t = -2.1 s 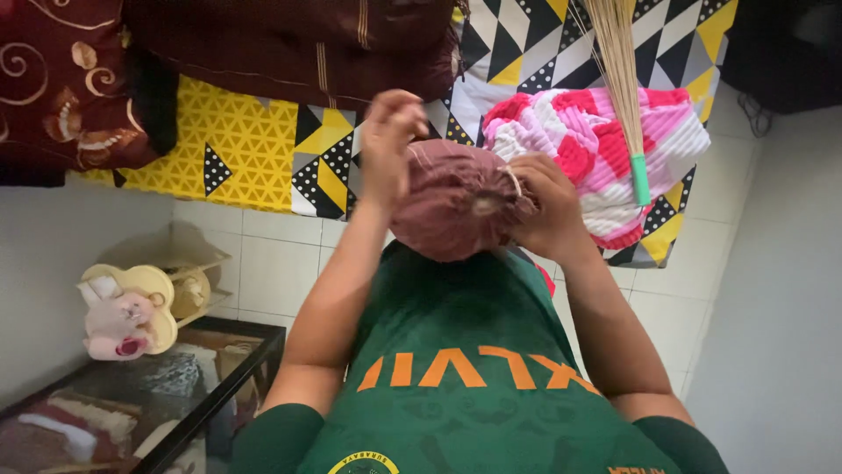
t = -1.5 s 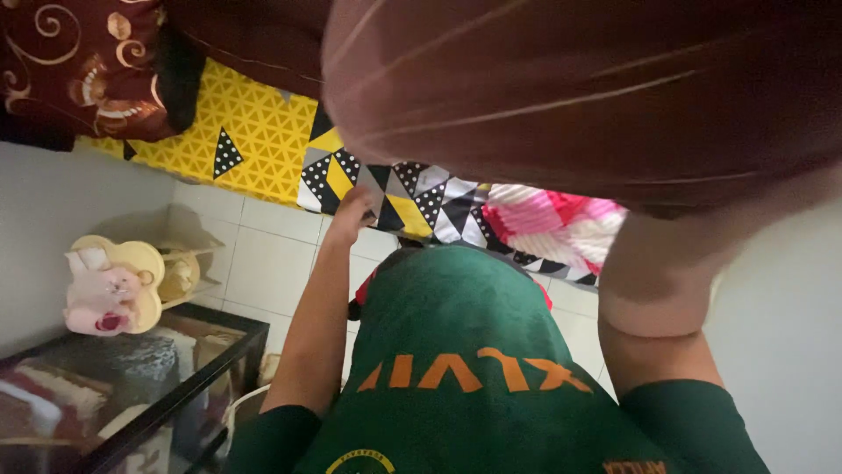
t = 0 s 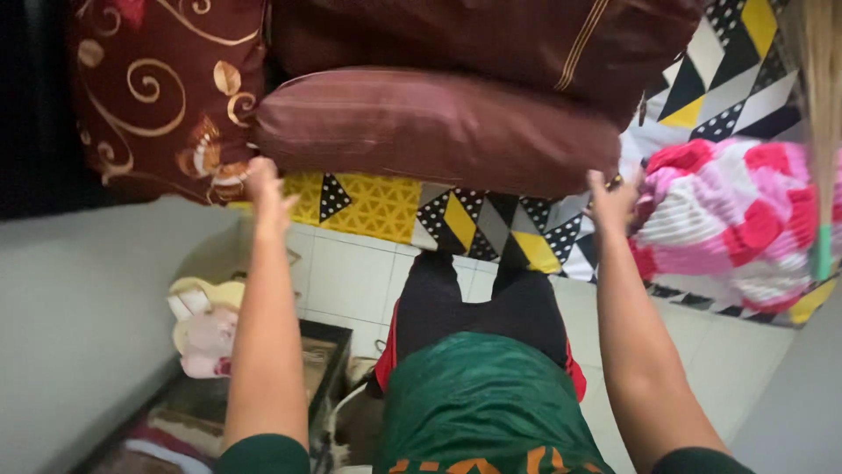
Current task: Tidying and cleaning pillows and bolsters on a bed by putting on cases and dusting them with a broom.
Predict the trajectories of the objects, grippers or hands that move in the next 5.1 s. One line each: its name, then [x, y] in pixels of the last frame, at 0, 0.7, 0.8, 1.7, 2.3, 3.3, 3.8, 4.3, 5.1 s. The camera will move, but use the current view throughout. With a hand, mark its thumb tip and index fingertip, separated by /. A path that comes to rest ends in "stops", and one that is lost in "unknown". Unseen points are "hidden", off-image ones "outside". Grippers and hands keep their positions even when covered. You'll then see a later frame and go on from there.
slim mauve striped bolster: [438, 132] [444, 135] [444, 133] [420, 136] stops
yellow patterned bolster: hidden hidden hidden hidden hidden hidden outside outside [731, 182]
stick broom with green handle: [821, 125] [821, 125] [821, 125] [821, 125] [821, 125] [821, 125] [821, 125] [776, 171] outside
left hand: [257, 155]/[256, 162] [337, 108]/[327, 75] [337, 108]/[327, 72] [538, 230]/[546, 225] [629, 260]/[632, 251] outside outside outside [599, 291]/[579, 279]
right hand: [589, 172]/[614, 163] [553, 148]/[594, 131] [553, 150]/[596, 134] [623, 281]/[644, 273] [776, 237]/[773, 229] [713, 186]/[768, 193] [750, 178]/[812, 173] [802, 275]/[808, 269] outside

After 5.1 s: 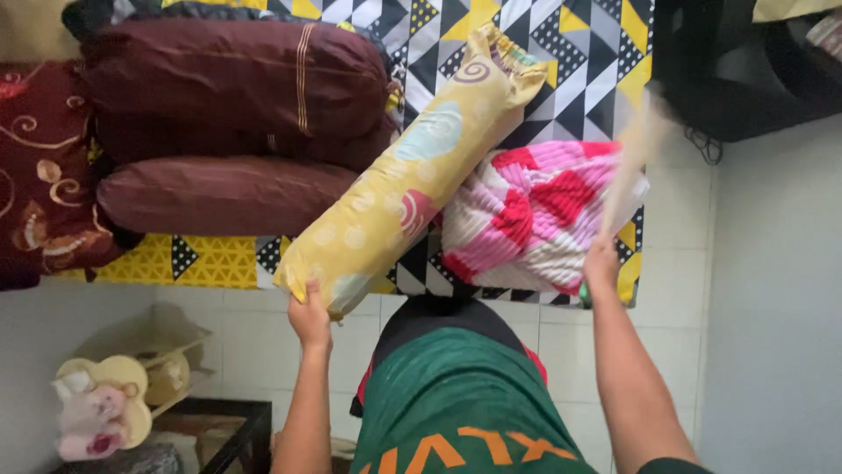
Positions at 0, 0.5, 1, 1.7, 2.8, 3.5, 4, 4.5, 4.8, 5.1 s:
yellow patterned bolster: [408, 178] [397, 181] [406, 204] [448, 365] outside outside outside outside outside outside
stick broom with green handle: [626, 178] [578, 178] [528, 134] [532, 142] stops
left hand: [312, 279]/[315, 276] [309, 269]/[308, 264] [342, 284]/[353, 280] outside/[453, 468] outside outside outside outside outside outside
right hand: [584, 241]/[594, 229] [573, 247]/[580, 246] [526, 222]/[543, 197] [465, 320]/[464, 294] outside outside outside outside/[421, 463] outside outside

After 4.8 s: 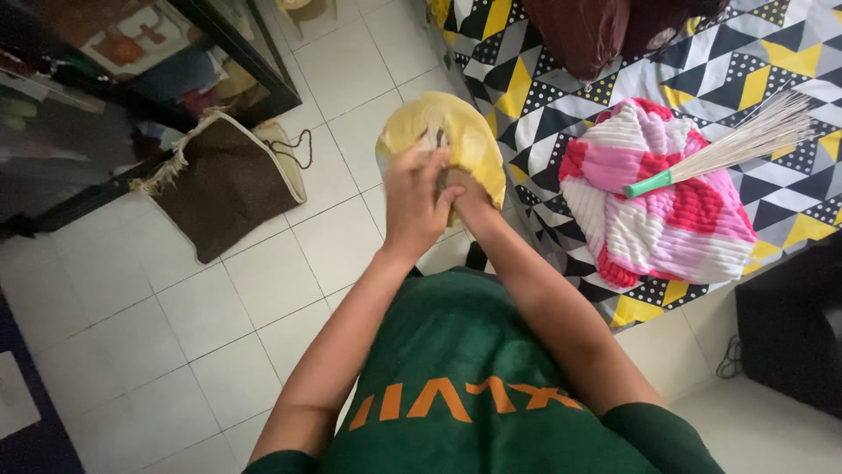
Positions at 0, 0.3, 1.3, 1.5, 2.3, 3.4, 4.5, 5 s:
yellow patterned bolster: [441, 147] [444, 169] [417, 220] [395, 196] [414, 169] [444, 125] [514, 163] [468, 60]
left hand: [453, 189]/[443, 158] [410, 172]/[411, 175] [431, 161]/[432, 169] [433, 184]/[435, 187] [426, 163]/[425, 170] [499, 219]/[495, 201] [347, 58]/[352, 47] [460, 105]/[433, 63]
right hand: [437, 173]/[439, 158] [457, 160]/[453, 153] [416, 207]/[425, 199] [415, 206]/[416, 203] [422, 174]/[412, 172] [500, 190]/[497, 180] [650, 235]/[641, 229] [582, 177]/[584, 162]

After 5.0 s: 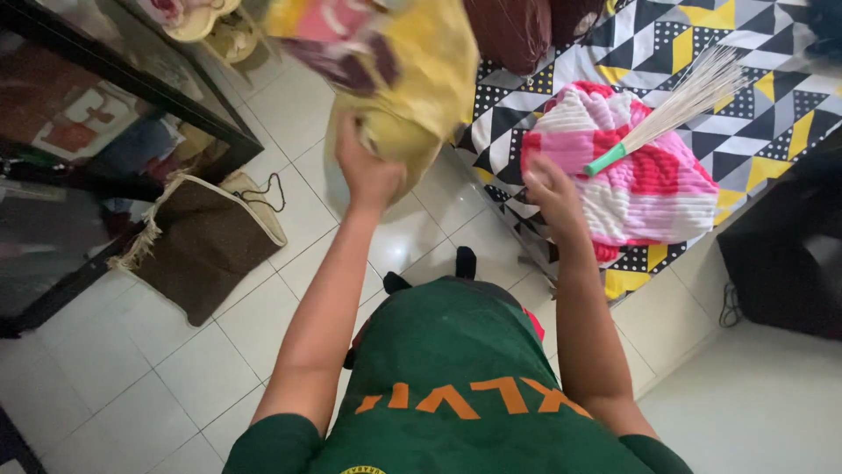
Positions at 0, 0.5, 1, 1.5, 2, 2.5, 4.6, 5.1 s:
yellow patterned bolster: [392, 99] [400, 195] [424, 215] [427, 193] [518, 146] [482, 145] [501, 172] [483, 197]
left hand: [396, 138]/[360, 107] [395, 231]/[395, 204] [405, 241]/[410, 221] [376, 216]/[351, 167] [284, 171]/[287, 171] [260, 186]/[264, 189] [268, 213]/[260, 197] [177, 222]/[197, 214]
right hand: [529, 177]/[529, 163] [481, 200]/[454, 180] [446, 225]/[443, 175] [469, 183]/[474, 168] [640, 115]/[650, 96] [688, 73]/[693, 59] unknown

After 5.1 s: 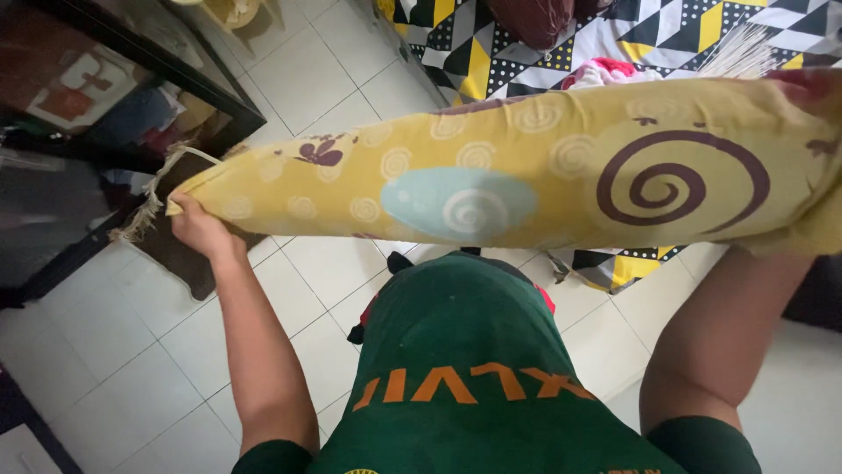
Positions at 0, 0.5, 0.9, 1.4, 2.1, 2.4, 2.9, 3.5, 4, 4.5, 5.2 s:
yellow patterned bolster: [493, 174] [470, 200] [487, 190] [530, 160] [504, 174] [476, 161] [456, 166] [461, 214] [469, 234] [448, 201] [312, 82]
left hand: [173, 192]/[194, 184] [90, 203]/[123, 202] [169, 194]/[190, 197] [476, 265]/[470, 149] [452, 189]/[448, 150] [421, 172]/[406, 124] [413, 196]/[404, 171] [439, 234]/[453, 184] [484, 293]/[484, 261] [410, 188]/[392, 202] [47, 42]/outside

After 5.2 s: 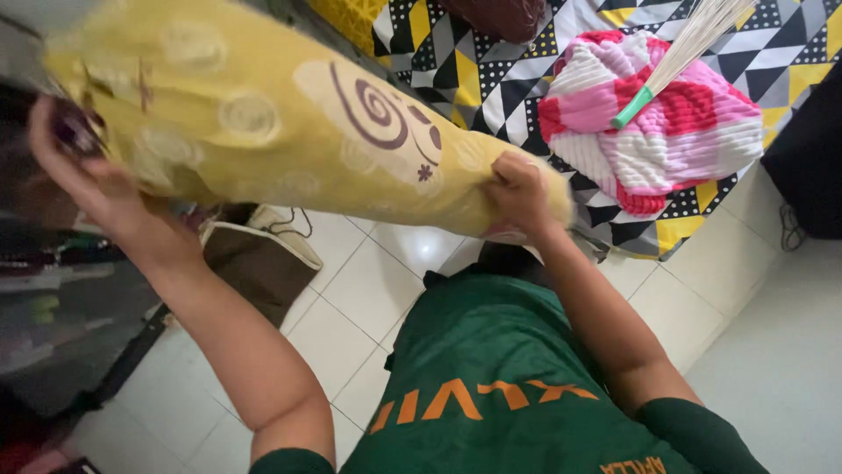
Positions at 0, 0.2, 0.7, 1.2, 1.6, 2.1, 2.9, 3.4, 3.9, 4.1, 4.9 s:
yellow patterned bolster: [329, 138] [415, 152] outside outside outside outside outside outside outside outside outside
stick broom with green handle: [684, 53] [684, 53] [684, 53] [709, 5] [714, 13] outside outside outside outside outside outside
left hand: [106, 174]/[61, 114] [224, 140]/[181, 121] outside outside outside outside outside outside outside outside outside
right hand: [487, 184]/[503, 181] [522, 157]/[531, 153] [616, 18]/[630, 14] [630, 84]/[660, 77] [642, 105]/[640, 113] [585, 37]/[589, 54] [536, 36]/[534, 54] outside outside outside outside

